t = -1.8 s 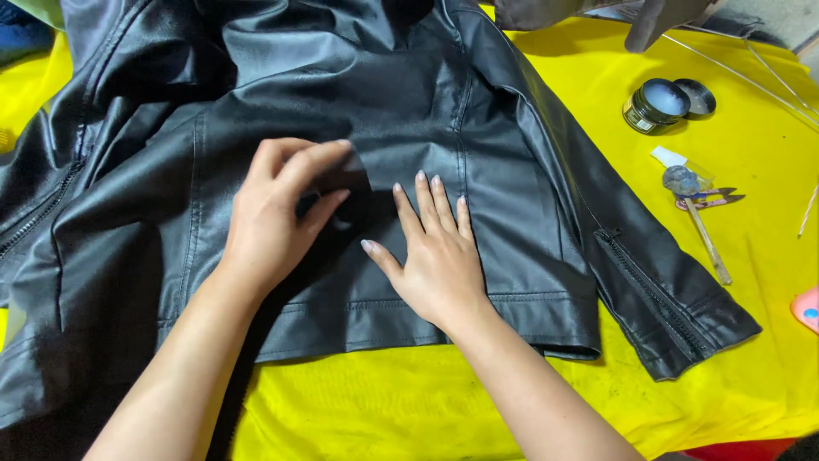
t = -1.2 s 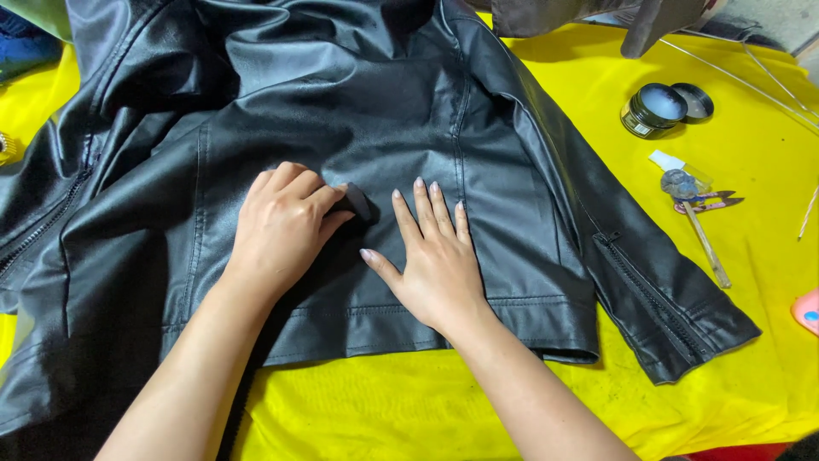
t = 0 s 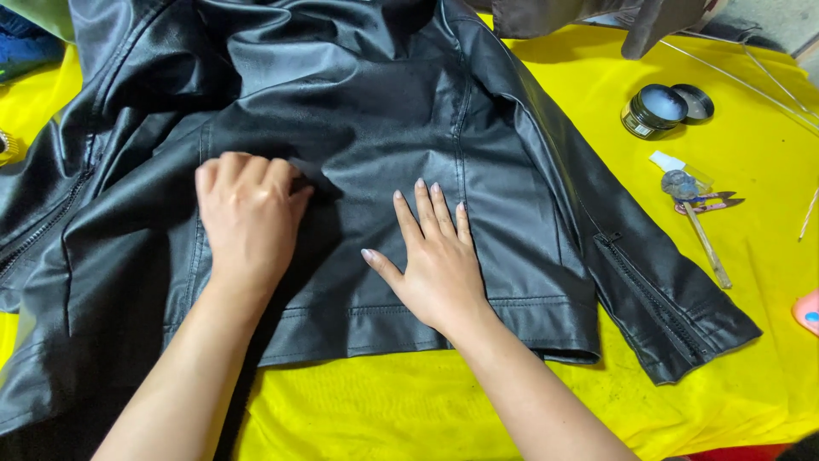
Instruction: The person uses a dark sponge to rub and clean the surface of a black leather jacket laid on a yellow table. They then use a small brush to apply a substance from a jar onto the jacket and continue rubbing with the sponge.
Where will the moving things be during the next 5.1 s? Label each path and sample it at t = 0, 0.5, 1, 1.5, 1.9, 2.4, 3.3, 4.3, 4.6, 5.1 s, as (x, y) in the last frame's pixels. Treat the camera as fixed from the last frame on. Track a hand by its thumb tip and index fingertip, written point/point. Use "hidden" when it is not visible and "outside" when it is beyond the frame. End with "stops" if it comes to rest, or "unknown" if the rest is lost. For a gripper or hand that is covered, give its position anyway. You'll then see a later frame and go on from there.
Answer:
dark sponge: (297, 187) (351, 223) (365, 225) (356, 215) (345, 223) (349, 222) (344, 277) (413, 304) (429, 297) (435, 309)
left hand: (302, 201)/(289, 180) (360, 235)/(355, 205) (294, 157)/(280, 168) (298, 184)/(280, 143) (295, 184)/(277, 142) (296, 186)/(277, 142) (300, 188)/(280, 142) (294, 180)/(279, 141) (293, 177)/(282, 132) (245, 157)/(252, 167)
right hand: (365, 253)/(397, 196) (370, 257)/(401, 179) (370, 257)/(376, 217) (354, 236)/(351, 204) (340, 241)/(341, 212) (340, 244)/(343, 214) (352, 302)/(332, 281) (407, 354)/(398, 290) (417, 346)/(417, 280) (417, 368)/(410, 287)

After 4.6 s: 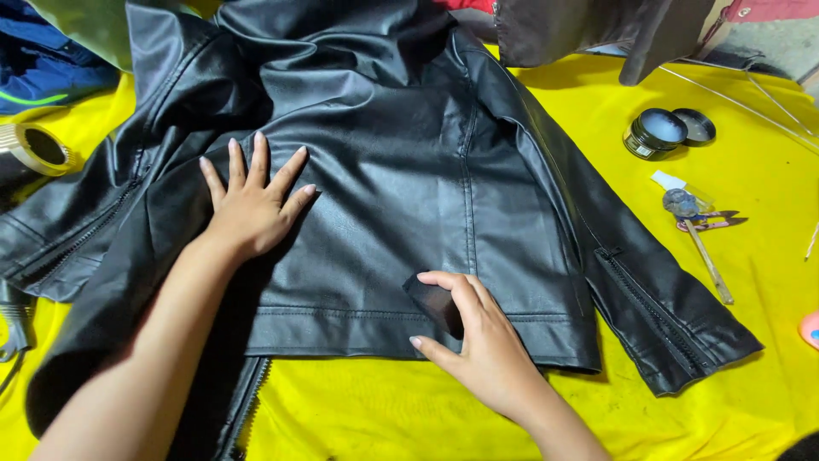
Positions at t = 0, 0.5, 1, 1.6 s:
dark sponge: (431, 298) (437, 310) (426, 345) (468, 311)
left hand: (313, 188)/(305, 148) (273, 165)/(278, 174) (375, 437)/(387, 428) (335, 393)/(350, 363)
right hand: (419, 343)/(421, 282) (419, 365)/(414, 288) (451, 379)/(419, 332) (461, 338)/(467, 281)

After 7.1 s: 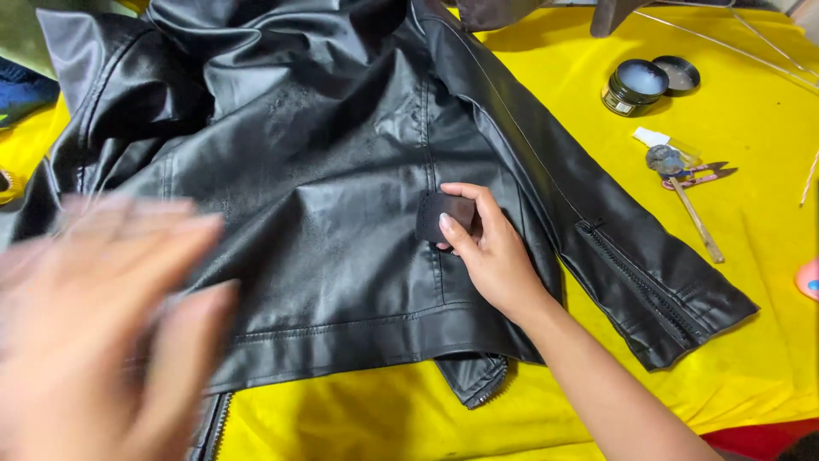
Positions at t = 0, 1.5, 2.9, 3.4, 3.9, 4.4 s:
dark sponge: (444, 218) (339, 272) (420, 260) (350, 211) (424, 273) (426, 214)
left hand: (221, 287)/(211, 223) (306, 222)/(314, 193) (307, 217)/(317, 198) (330, 257)/(320, 186) (333, 253)/(326, 190) (329, 250)/(327, 196)
right hand: (445, 221)/(442, 193) (339, 288)/(338, 269) (421, 275)/(417, 250) (352, 226)/(348, 203) (423, 294)/(418, 277) (419, 228)/(422, 211)

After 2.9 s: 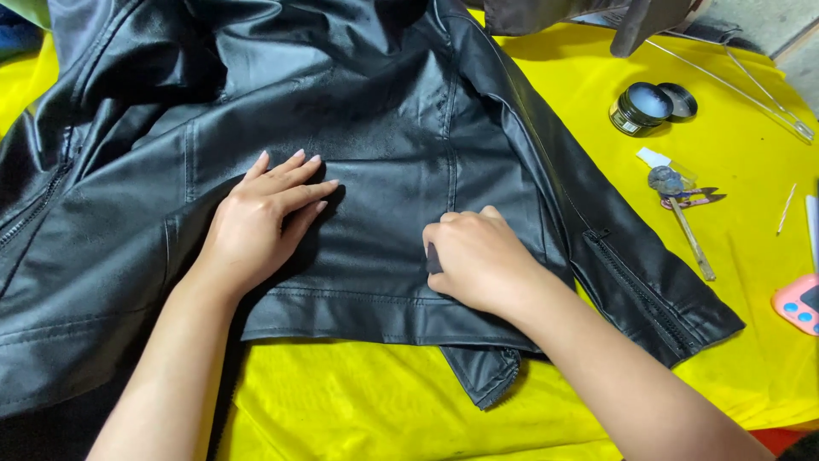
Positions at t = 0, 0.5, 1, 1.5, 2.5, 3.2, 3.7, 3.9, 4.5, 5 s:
dark sponge: (434, 259) (365, 203) (437, 271) (442, 213) (356, 277) (447, 286) (435, 169) (429, 190) (436, 205) (442, 219)
left hand: (323, 205)/(336, 187) (345, 249)/(341, 175) (347, 244)/(345, 179) (344, 241)/(345, 185) (340, 238)/(344, 184) (339, 236)/(342, 182) (339, 237)/(341, 184) (342, 237)/(342, 185) (343, 236)/(343, 184) (358, 209)/(353, 155)
right hand: (434, 274)/(430, 249) (366, 218)/(365, 195) (436, 293)/(430, 275) (434, 226)/(437, 209) (354, 295)/(349, 278) (451, 305)/(447, 294) (436, 181)/(429, 147) (428, 200)/(416, 160) (472, 274)/(427, 253) (450, 240)/(427, 214)

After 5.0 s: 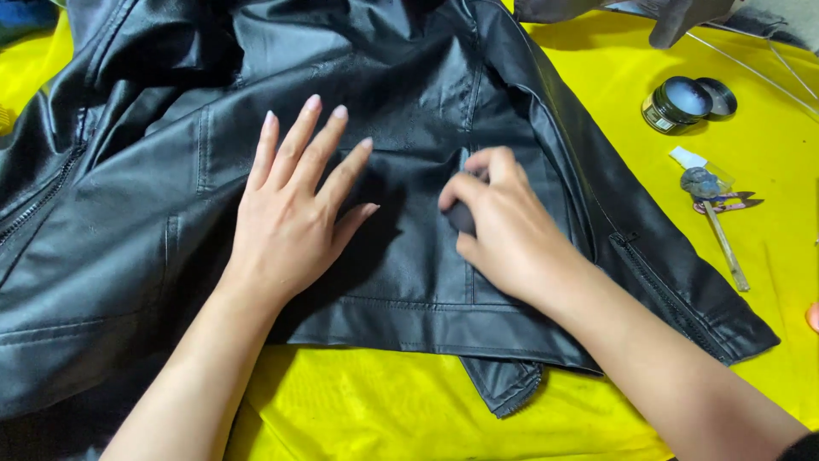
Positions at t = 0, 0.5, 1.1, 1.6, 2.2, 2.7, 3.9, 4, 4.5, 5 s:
dark sponge: (461, 215) (465, 218) (467, 218) (468, 222) (468, 188) (436, 252) (447, 202) (453, 204) (452, 194) (364, 151)
left hand: (374, 202)/(371, 146) (322, 169)/(322, 160) (332, 135)/(296, 99) (388, 170)/(369, 105) (407, 220)/(397, 166) (402, 217)/(395, 167) (415, 223)/(418, 195) (418, 218)/(421, 191) (451, 225)/(464, 210) (345, 174)/(356, 139)
right hand: (468, 238)/(445, 209) (461, 241)/(451, 204) (467, 243)/(453, 208) (460, 244)/(454, 209) (457, 203)/(469, 171) (439, 272)/(432, 246) (450, 216)/(462, 140) (455, 236)/(467, 172) stops

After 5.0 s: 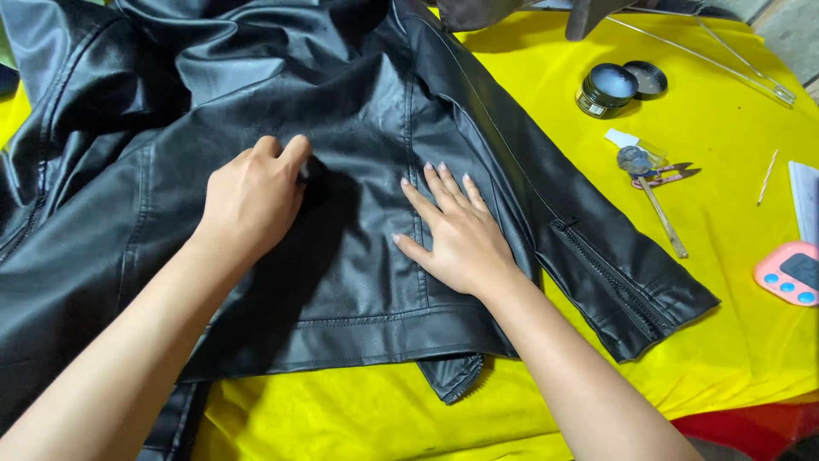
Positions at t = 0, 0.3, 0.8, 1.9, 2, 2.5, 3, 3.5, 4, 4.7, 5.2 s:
dark sponge: (306, 170) (392, 184) (393, 201) (379, 239) (353, 201) (333, 196) (322, 198) (418, 230) (422, 259) (435, 323) (433, 318)
left hand: (291, 194)/(296, 161) (376, 199)/(385, 173) (378, 212)/(397, 189) (386, 258)/(387, 232) (370, 229)/(361, 161) (300, 233)/(296, 191) (305, 246)/(296, 188) (355, 278)/(353, 209) (349, 288)/(348, 210) stops
right hand: (399, 239)/(404, 184) (401, 240)/(414, 181) (416, 215)/(418, 166) (421, 208)/(425, 164) (416, 211)/(425, 167) (410, 267)/(406, 200) (331, 219)/(308, 165) (410, 244)/(417, 203) (424, 284)/(413, 246) (436, 347)/(431, 310) (448, 346)/(428, 312)

